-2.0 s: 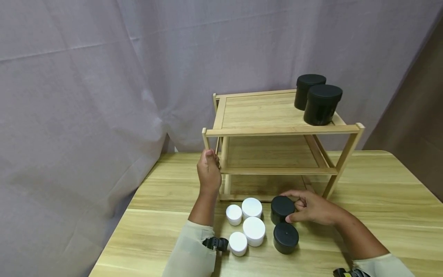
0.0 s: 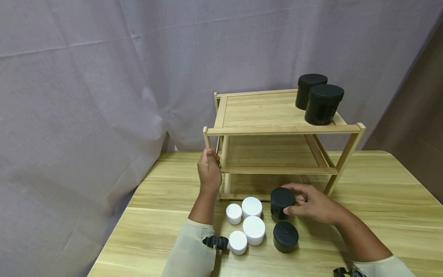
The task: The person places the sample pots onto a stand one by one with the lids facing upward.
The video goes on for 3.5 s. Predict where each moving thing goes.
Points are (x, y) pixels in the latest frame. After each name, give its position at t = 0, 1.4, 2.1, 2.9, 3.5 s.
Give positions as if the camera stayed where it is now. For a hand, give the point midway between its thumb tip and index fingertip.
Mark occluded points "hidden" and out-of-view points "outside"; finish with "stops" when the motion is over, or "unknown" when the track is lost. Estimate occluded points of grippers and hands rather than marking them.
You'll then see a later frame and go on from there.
black sample pot with lid: (282, 203) (281, 200) (282, 200) (286, 196) (287, 189)
right hand: (288, 199) (284, 197) (285, 197) (288, 192) (290, 184)

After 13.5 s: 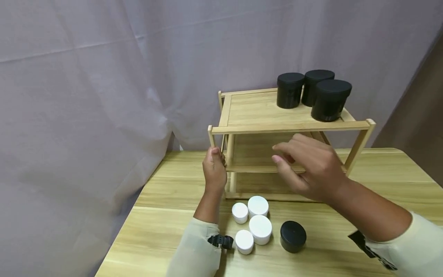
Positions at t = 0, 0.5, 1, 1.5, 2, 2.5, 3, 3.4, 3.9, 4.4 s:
right hand: (281, 154) (296, 168) (299, 187) (296, 214) (299, 225) (300, 230) stops

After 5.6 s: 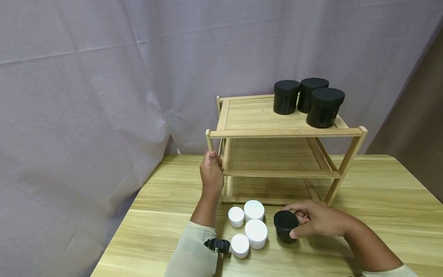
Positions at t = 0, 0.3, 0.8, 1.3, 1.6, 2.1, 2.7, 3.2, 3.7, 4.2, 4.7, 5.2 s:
black sample pot with lid: (286, 226) (288, 224) (288, 222) (290, 219) (292, 216) (291, 212) (294, 203) (294, 190) (288, 184) (287, 182) (293, 164) (294, 143)
right hand: (291, 223) (291, 218) (293, 216) (294, 215) (294, 212) (292, 211) (296, 199) (297, 185) (290, 179) (290, 177) (302, 159) (308, 135)

